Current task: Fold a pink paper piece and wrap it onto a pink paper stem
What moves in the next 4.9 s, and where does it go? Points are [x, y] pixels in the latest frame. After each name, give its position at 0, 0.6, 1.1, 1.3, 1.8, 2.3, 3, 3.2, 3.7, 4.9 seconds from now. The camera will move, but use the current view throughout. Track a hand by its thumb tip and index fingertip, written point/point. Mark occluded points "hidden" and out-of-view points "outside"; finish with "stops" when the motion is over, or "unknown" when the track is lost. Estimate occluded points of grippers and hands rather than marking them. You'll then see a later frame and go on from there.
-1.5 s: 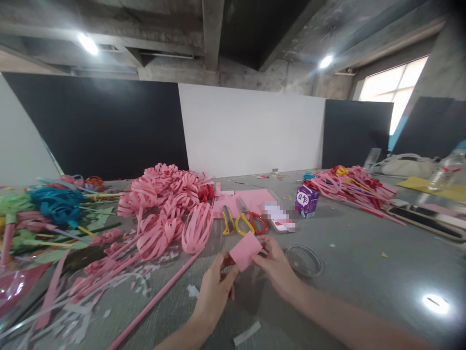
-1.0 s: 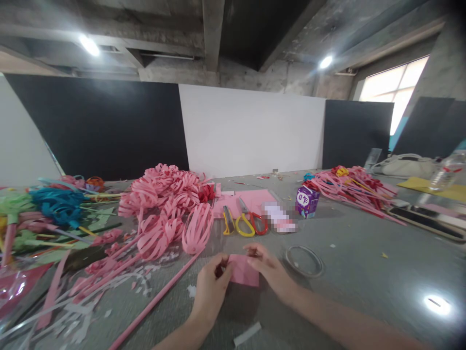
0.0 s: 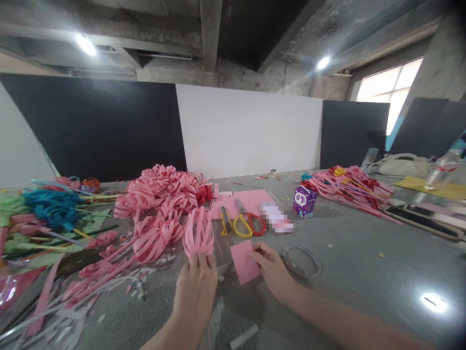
small pink paper piece: [245, 262] [249, 257] [252, 256] [252, 256] [245, 261] [240, 278] [241, 283] [244, 275] [247, 272] [244, 289]
long pink paper stem: [168, 307] [185, 317] [179, 302] [165, 302] [173, 305] [187, 280] [185, 283] [189, 271] [189, 283] [189, 273]
pink looped paper flower head: [199, 231] [208, 246] [199, 238] [191, 234] [198, 236] stops
left hand: [199, 272]/[207, 268] [226, 301]/[241, 286] [212, 285]/[219, 277] [199, 274]/[204, 271] [207, 277]/[223, 268] [215, 271]/[232, 258] [226, 272]/[235, 266] [224, 271]/[230, 267] [236, 272]/[238, 257] [233, 268]/[234, 263]
right hand: [251, 254]/[251, 256] [254, 251]/[254, 251] [258, 249]/[258, 251] [258, 250]/[259, 252] [250, 256]/[251, 254] [245, 269]/[241, 262] [243, 265]/[240, 264] [246, 255]/[242, 257] [252, 253]/[249, 252] [244, 265]/[241, 266]

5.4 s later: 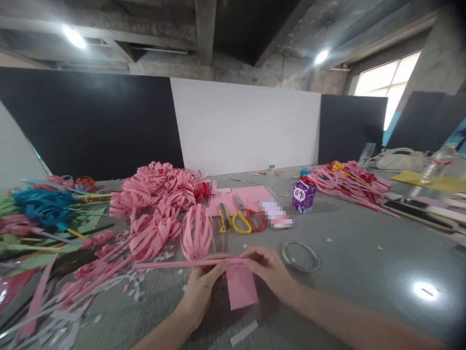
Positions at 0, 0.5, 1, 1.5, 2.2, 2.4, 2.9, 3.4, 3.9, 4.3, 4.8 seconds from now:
small pink paper piece: [241, 285] [242, 282] [241, 282] [242, 287] [242, 285] [244, 286] [245, 285] [244, 287] [241, 289] [242, 275] [237, 293]
long pink paper stem: [190, 263] [188, 266] [188, 267] [188, 265] [190, 263] [187, 267] [186, 271] [186, 271] [186, 268] [199, 252] [173, 282]
left hand: [229, 260]/[232, 256] [230, 264]/[232, 259] [230, 263]/[232, 258] [233, 264]/[235, 260] [231, 262]/[232, 258] [230, 265]/[233, 259] [231, 265]/[234, 261] [234, 265]/[236, 266] [233, 266]/[235, 267] [239, 279]/[233, 301] [231, 269]/[231, 288]
right hand: [244, 261]/[241, 262] [244, 260]/[242, 262] [243, 260]/[241, 262] [241, 263]/[240, 262] [240, 264]/[240, 264] [241, 265]/[242, 266] [243, 264]/[243, 266] [240, 267]/[240, 267] [238, 266]/[238, 270] [243, 258]/[243, 261] [238, 272]/[236, 272]

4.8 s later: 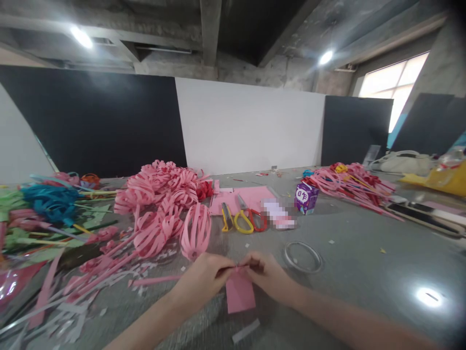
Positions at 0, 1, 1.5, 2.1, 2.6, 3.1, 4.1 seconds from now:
left hand: [234, 267]/[233, 286] [233, 267]/[234, 280] [227, 273]/[227, 287] [229, 270]/[228, 286] [228, 276]/[226, 287] stops

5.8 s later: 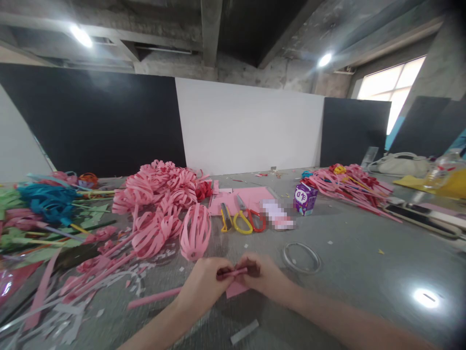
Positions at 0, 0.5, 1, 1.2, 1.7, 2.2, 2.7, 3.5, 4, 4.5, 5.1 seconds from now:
long pink paper stem: [178, 291] [178, 293] [180, 294] [180, 294] [181, 290] [172, 295] [168, 298] [165, 303] [175, 296] [176, 293] [174, 292]
left hand: [230, 275]/[231, 285] [230, 274]/[230, 286] [233, 271]/[235, 280] [234, 271]/[237, 278] [233, 273]/[236, 275] [227, 278]/[232, 276] [230, 273]/[233, 277] [231, 273]/[232, 284] [231, 272]/[234, 280] [232, 274]/[233, 283] [228, 274]/[230, 279]
right hand: [240, 278]/[237, 275] [242, 278]/[238, 275] [241, 276]/[240, 270] [241, 276]/[240, 269] [239, 276]/[240, 270] [240, 268]/[238, 272] [242, 270]/[236, 268] [242, 272]/[241, 273] [240, 271]/[240, 271] [239, 278]/[236, 272] [241, 274]/[240, 273]

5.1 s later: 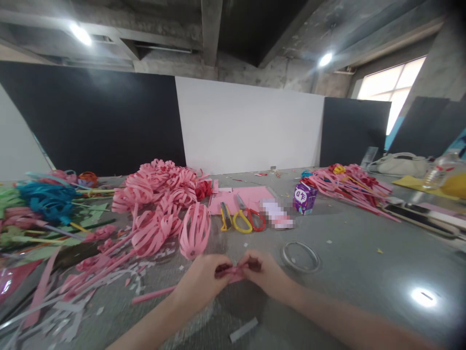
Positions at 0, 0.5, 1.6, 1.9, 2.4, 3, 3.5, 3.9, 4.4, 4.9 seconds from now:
small pink paper piece: [235, 275] [235, 272] [239, 276] [238, 279] [239, 274] [239, 276] [238, 288] [236, 290] stops
long pink paper stem: [173, 290] [166, 280] [174, 286] [149, 306] [177, 285] [176, 284] [176, 287] [177, 287] [162, 297] [167, 294]
left hand: [227, 272]/[229, 278] [218, 271]/[222, 277] [231, 269]/[235, 274] [230, 267]/[236, 278] [230, 267]/[235, 279] [231, 269]/[233, 280] [229, 272]/[228, 284] [226, 279]/[231, 285] stops
right hand: [240, 272]/[239, 271] [239, 268]/[239, 268] [241, 265]/[238, 269] [240, 270]/[237, 265] [239, 263]/[238, 271] [239, 266]/[234, 267] [245, 273]/[238, 272] [247, 278]/[243, 274] [246, 281]/[240, 280] [246, 283]/[238, 278]

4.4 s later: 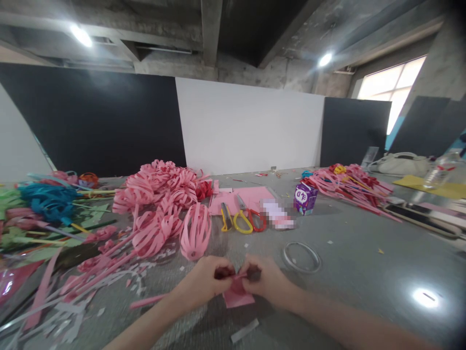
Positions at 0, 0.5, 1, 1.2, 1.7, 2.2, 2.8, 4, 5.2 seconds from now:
small pink paper piece: [237, 293] [236, 293] [237, 290] [236, 288] [236, 285] [236, 282] [236, 276] [233, 274] [234, 273]
long pink paper stem: [163, 297] [168, 295] [175, 293] [177, 290] [178, 291] [178, 293] [174, 299] [163, 285] [165, 292]
left hand: [227, 282]/[231, 287] [227, 280]/[232, 282] [228, 278]/[233, 286] [229, 277]/[233, 285] [232, 276]/[235, 282] [231, 275]/[233, 284] [236, 271]/[235, 281] [219, 275]/[220, 284] [225, 277]/[233, 276]
right hand: [247, 282]/[241, 281] [247, 283]/[239, 279] [245, 280]/[241, 278] [244, 278]/[237, 276] [243, 279]/[238, 276] [241, 274]/[239, 275] [240, 268]/[236, 270] [239, 270]/[238, 272] [238, 271]/[238, 273]

